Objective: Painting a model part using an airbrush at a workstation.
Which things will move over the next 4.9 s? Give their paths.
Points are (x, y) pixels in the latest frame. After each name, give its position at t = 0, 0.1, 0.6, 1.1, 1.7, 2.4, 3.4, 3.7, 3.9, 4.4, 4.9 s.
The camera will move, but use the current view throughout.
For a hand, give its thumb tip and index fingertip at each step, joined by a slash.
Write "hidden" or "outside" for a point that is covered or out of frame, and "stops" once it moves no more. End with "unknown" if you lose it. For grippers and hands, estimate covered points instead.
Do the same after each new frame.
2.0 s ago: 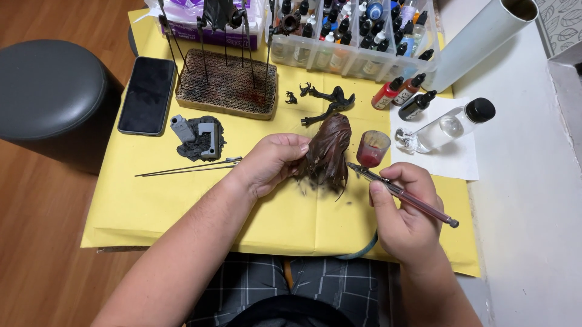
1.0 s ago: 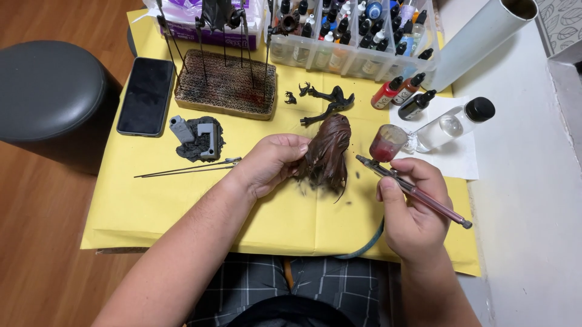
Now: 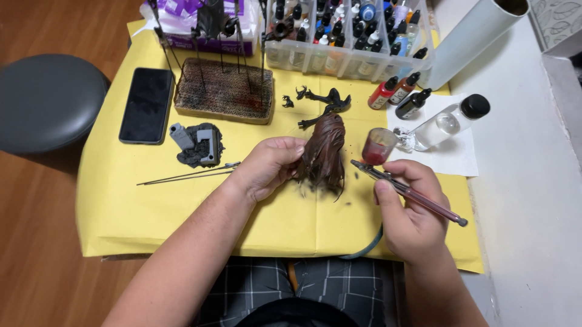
airbrush with red paint cup: (404, 190) (400, 186) (397, 198) (403, 188) (403, 179) (398, 179) (404, 181) (411, 177) (407, 173) (394, 171) (402, 174)
right hand: (384, 179)/(388, 167) (382, 176)/(385, 163) (379, 187)/(385, 180) (385, 178)/(391, 171) (386, 168)/(390, 158) (381, 169)/(388, 162) (385, 170)/(388, 157) (393, 163)/(396, 151) (388, 159)/(392, 147) (376, 157)/(382, 150) (382, 161)/(389, 148)

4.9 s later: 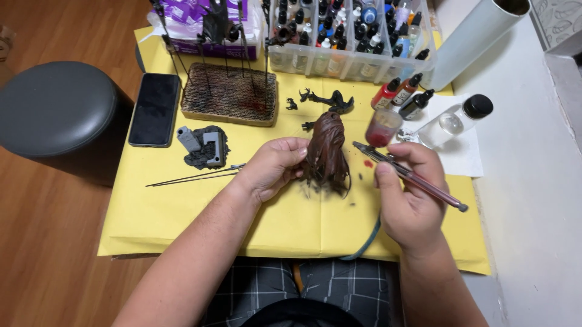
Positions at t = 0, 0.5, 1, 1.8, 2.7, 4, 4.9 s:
airbrush with red paint cup: (405, 173) (395, 176) (392, 177) (390, 179) (398, 210) (395, 198) (394, 185)
right hand: (384, 160)/(391, 147) (377, 166)/(379, 155) (377, 165)/(381, 158) (375, 166)/(376, 156) (378, 204)/(387, 194) (378, 184)/(380, 176) (382, 175)/(383, 164)

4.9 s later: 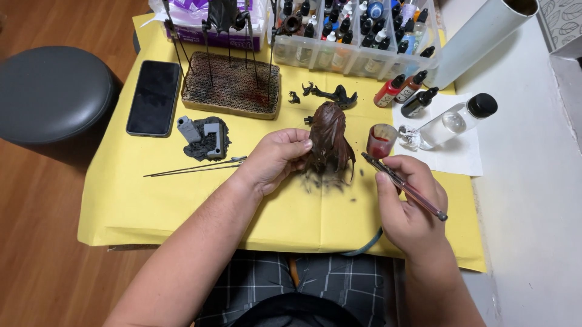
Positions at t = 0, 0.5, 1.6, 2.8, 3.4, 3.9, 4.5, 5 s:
brown tattered cloak model part: (329, 141) (329, 142) (330, 140) (321, 139) stops
airbrush with red paint cup: (399, 182) (389, 180) (392, 190) (383, 199) (378, 197) (377, 194) (380, 191) (375, 187)
right hand: (387, 171)/(389, 161) (378, 173)/(381, 167) (383, 180)/(384, 170) (370, 193)/(376, 180) (366, 191)/(373, 185) (368, 185)/(372, 182) (372, 180)/(375, 171) (365, 178)/(368, 172)

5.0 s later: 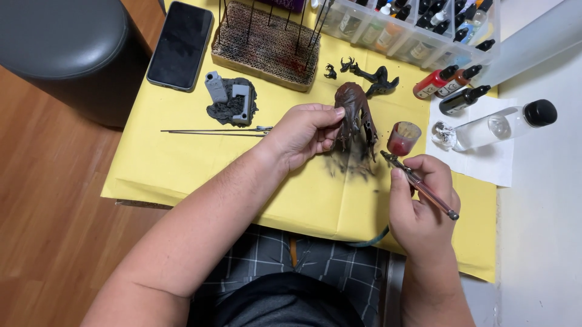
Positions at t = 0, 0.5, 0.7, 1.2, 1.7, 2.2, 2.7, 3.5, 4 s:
brown tattered cloak model part: (355, 121) (354, 119) (356, 123) (355, 124) (334, 162) (319, 159) (318, 157) (328, 151) (321, 151)
airbrush with red paint cup: (416, 181) (421, 182) (422, 181) (421, 180) (456, 235) (433, 221) (433, 220) (452, 223) (430, 210)
left hand: (343, 114)/(340, 119) (342, 113)/(339, 118) (341, 116)/(338, 121) (338, 118)/(339, 120) (311, 167)/(321, 160) (304, 157)/(320, 151) (304, 158)/(316, 149) (320, 164)/(322, 141) (317, 165)/(317, 140)
right hand: (406, 170)/(411, 164) (415, 170)/(421, 161) (415, 170)/(421, 159) (411, 169)/(417, 164) (444, 224)/(457, 216) (424, 211)/(434, 206) (423, 211)/(431, 204) (430, 213)/(434, 197) (409, 202)/(411, 187)

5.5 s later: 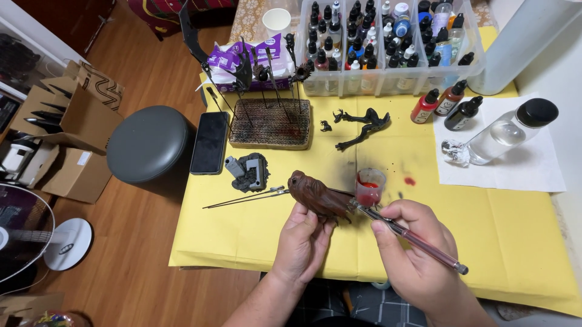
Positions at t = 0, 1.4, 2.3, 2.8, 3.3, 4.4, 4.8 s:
brown tattered cloak model part: (319, 197) (339, 200) (357, 215) (363, 201) (368, 186) (373, 189) (362, 184)
airbrush with red paint cup: (403, 232) (468, 227) (470, 227) (471, 228) stops
left hand: (317, 210)/(319, 188) (335, 211)/(331, 219) (350, 231)/(354, 229) (336, 215)/(327, 176) (355, 205)/(349, 165) (350, 190)/(345, 192) (338, 183)/(338, 190)
right hand: (379, 226)/(386, 213) (452, 219)/(461, 210) (452, 219)/(462, 210) (454, 219)/(465, 211) (455, 220)/(466, 212) stops

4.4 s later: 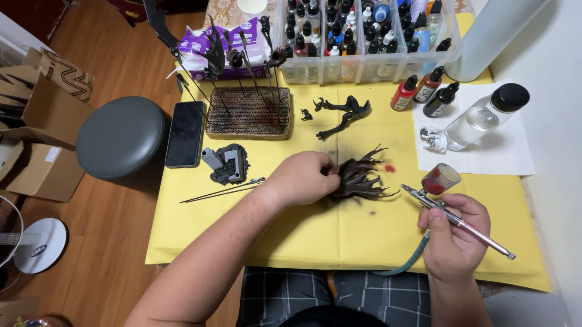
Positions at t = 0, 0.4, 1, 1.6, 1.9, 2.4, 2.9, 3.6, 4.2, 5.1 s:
brown tattered cloak model part: (356, 178) (345, 174) (341, 160) (341, 158) (346, 160) (345, 169) stops
airbrush with red paint cup: (453, 218) (454, 218) (453, 214) (453, 214) (456, 216) (439, 223) (428, 224) (405, 212) stops
left hand: (334, 180)/(329, 182) (322, 173)/(322, 180) (326, 162)/(329, 170) (326, 161)/(329, 169) (332, 176)/(333, 156) (335, 195)/(327, 158) (332, 190)/(327, 158) (332, 191)/(329, 162) stops
right hand: (436, 209)/(448, 200) (437, 210)/(449, 202) (438, 206)/(447, 198) (437, 207)/(446, 198) (441, 209)/(451, 200) (423, 217)/(433, 206) (412, 216)/(420, 205) (391, 200)/(398, 193) (390, 200)/(399, 198) (387, 201)/(395, 196)

